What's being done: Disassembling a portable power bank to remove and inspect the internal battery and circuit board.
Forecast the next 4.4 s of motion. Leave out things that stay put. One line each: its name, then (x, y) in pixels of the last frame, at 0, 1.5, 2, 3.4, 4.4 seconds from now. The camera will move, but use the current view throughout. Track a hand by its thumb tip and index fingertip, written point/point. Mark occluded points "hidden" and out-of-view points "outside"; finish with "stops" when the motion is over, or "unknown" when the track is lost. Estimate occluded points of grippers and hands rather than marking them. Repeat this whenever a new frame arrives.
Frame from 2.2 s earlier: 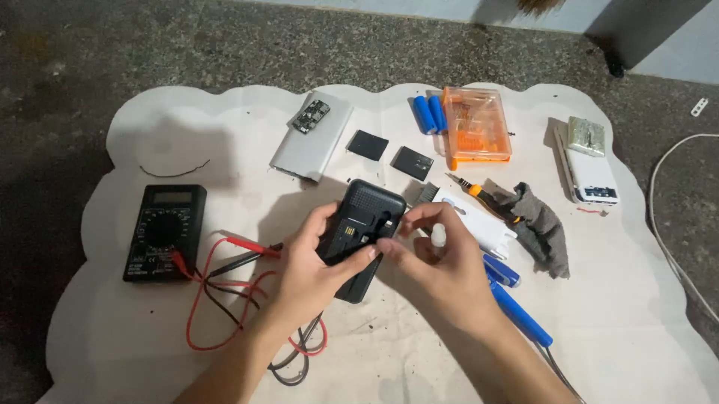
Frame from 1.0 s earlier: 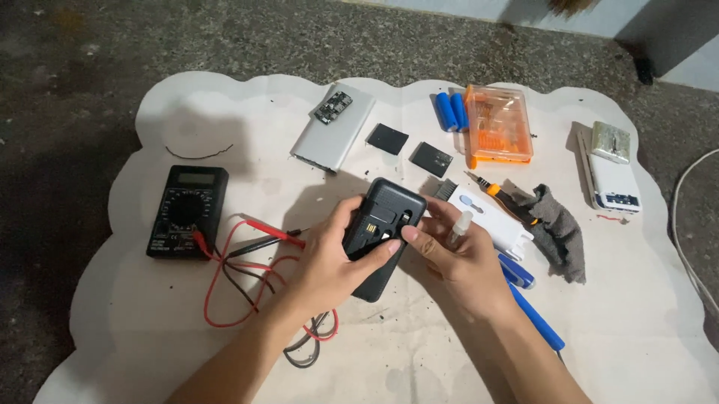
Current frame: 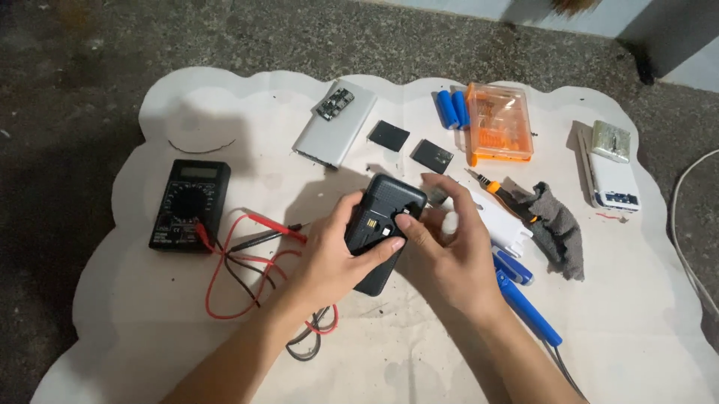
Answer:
black power bank: (382, 233) (375, 233) (372, 232) (368, 219) (385, 228)
small clear spray bottle: (449, 226) (457, 212) (405, 263) (466, 213) (457, 240)
left hand: (398, 242)/(370, 202) (411, 255)/(352, 182) (396, 250)/(386, 244) (383, 249)/(344, 192) (356, 210)/(397, 202)
right hand: (397, 224)/(418, 182) (455, 215)/(432, 208) (392, 271)/(382, 264) (465, 222)/(444, 202) (447, 243)/(446, 226)

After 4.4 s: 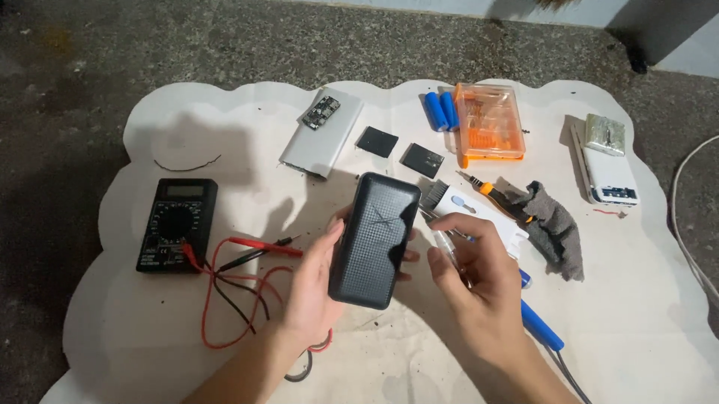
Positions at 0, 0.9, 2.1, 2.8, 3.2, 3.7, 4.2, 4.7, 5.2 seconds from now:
black power bank: (374, 240) (379, 246) (360, 234) (349, 226) (350, 227) (355, 229) (368, 236) (378, 241) (380, 256)
small clear spray bottle: (448, 249) (425, 239) (402, 272) (578, 235) (578, 237) (578, 241) (578, 249) stops
white cleaning brush: (476, 214) (476, 214) (476, 214) (476, 214) (476, 214) (471, 194) (456, 247) (408, 295) (459, 266)
left hand: (342, 224)/(385, 212) (339, 226)/(379, 207) (319, 215)/(377, 204) (322, 212)/(347, 200) (323, 211)/(346, 203) (324, 214)/(351, 204) (341, 222)/(371, 203) (345, 228)/(369, 228) (357, 232)/(382, 238)
right hand: (438, 252)/(436, 234) (423, 230)/(422, 215) (403, 266)/(398, 254) (569, 239)/(577, 212) (589, 214)/(605, 191) (471, 228)/(494, 183) (451, 275)/(468, 224) (385, 319)/(408, 255) (419, 287)/(433, 246)

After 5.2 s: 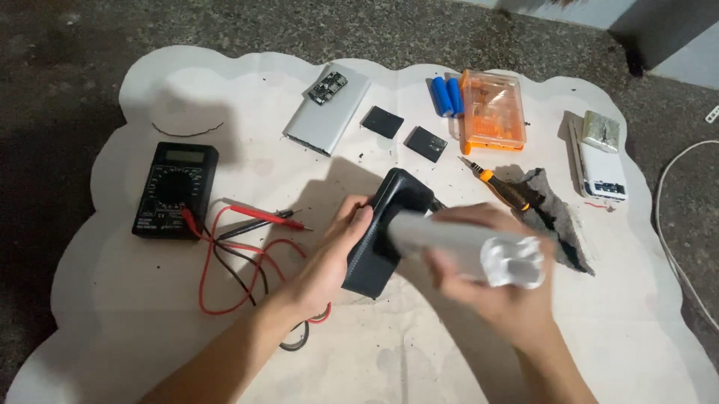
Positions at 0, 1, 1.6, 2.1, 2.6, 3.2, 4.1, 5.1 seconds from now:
black power bank: (384, 232) (374, 216) (389, 227) (382, 228) (370, 216) (382, 234) (345, 192) (306, 186)
white cleaning brush: (463, 244) (434, 275) (543, 199) (497, 198) stops
gray cloth: (552, 219) (552, 219) hidden hidden (545, 215) (383, 214) (319, 251) (308, 237)
left hand: (363, 207)/(385, 215) (347, 193)/(360, 206) (364, 203)/(377, 217) (359, 204)/(380, 211) (347, 190)/(376, 191) (360, 208)/(368, 214) (313, 183)/(367, 181) (269, 169)/(328, 168)
right hand: (425, 261)/(440, 223) (397, 302)/(399, 253) (501, 200)/(527, 174) (504, 230)/(477, 188) (568, 214)/(561, 201) (396, 214)/(399, 180) (309, 298)/(328, 231) (318, 285)/(317, 226)

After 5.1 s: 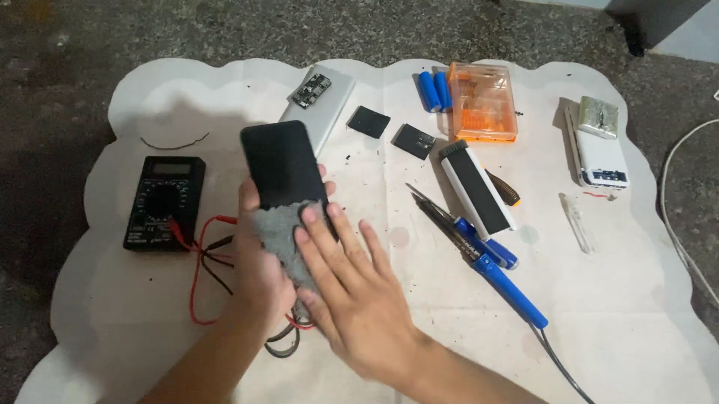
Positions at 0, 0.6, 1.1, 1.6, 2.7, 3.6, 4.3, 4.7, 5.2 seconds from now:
black power bank: (290, 191) (376, 238) (277, 223) (274, 225) (318, 214) (352, 224) (387, 238) (373, 250) (366, 242)
gray cloth: (285, 245) (407, 211) (282, 300) (433, 188) (437, 184) stops
left hand: (250, 177)/(312, 172) (342, 199)/(354, 214) (258, 221)/(311, 177) (209, 168)/(306, 176) (314, 185)/(306, 178) (344, 232)/(337, 209) (367, 256)/(353, 186) (366, 226)/(362, 211) (352, 225)/(367, 201)
right hand: (302, 292)/(297, 232) (398, 182)/(368, 177) (307, 324)/(292, 263) (440, 207)/(447, 181) (344, 273)/(338, 244) (383, 245)/(386, 212) (427, 192)/(418, 189) (453, 198)/(458, 183) (498, 297)/(517, 267)

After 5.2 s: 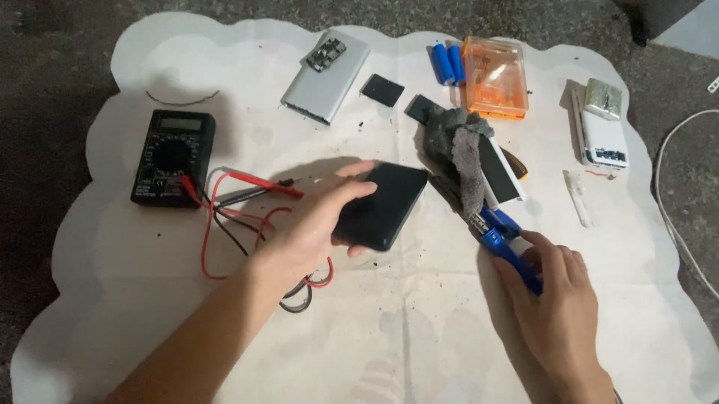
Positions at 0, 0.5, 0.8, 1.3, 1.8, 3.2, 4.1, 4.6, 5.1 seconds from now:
black power bank: (381, 205) (361, 171) stops
blue soldering iron: (493, 240) (473, 256) (471, 257) (624, 249) (553, 238) stops
blue-handled screwdriver: (501, 221) (501, 221) (501, 221) (501, 221) (504, 219) (381, 262) (448, 243) (446, 249) (480, 295)
left hand: (371, 184)/(382, 165) (374, 188)/(365, 142) (372, 183)/(333, 139) (358, 175)/(354, 137) (350, 168)/(370, 143) (367, 176)/(387, 215) (390, 235)/(403, 231) (400, 247)/(410, 241) (453, 300)/(462, 295)
right hand: (502, 266)/(521, 238) (475, 288)/(488, 256) (481, 230)/(519, 211) (615, 260)/(636, 251) (488, 237)/(511, 209) (398, 263)/(368, 270) (453, 272)/(449, 234) (447, 277)/(443, 247) (481, 313)/(506, 314)

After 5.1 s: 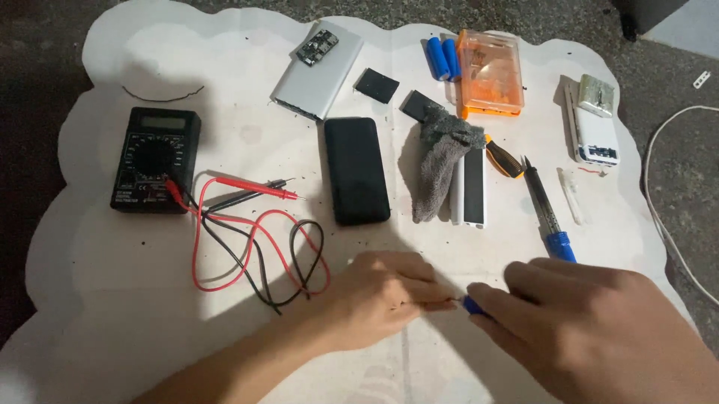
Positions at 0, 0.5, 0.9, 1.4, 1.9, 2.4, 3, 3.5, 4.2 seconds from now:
black power bank: (356, 171) (356, 171) (352, 170) (353, 170) (352, 172) (353, 172) (352, 173) (350, 172) (372, 191)
blue-handled screwdriver: (489, 311) (504, 281) (514, 260) (470, 281) (471, 282) (471, 283) (482, 278) (526, 290) (459, 296)
left hand: (451, 304)/(460, 298) (407, 296)/(416, 274) (356, 234)/(381, 185) (366, 232)/(381, 176) (369, 229)/(378, 167) (369, 227)/(378, 168) (368, 228)/(376, 171) (358, 233)/(353, 141) (366, 252)/(367, 139)
right hand: (479, 315)/(503, 316) (466, 283)/(471, 292) (488, 258)/(482, 258) (445, 276)/(449, 260) (448, 275)/(448, 261) (447, 273)/(446, 257) (447, 268)/(451, 267) (498, 259)/(511, 265) (430, 285)/(431, 278)

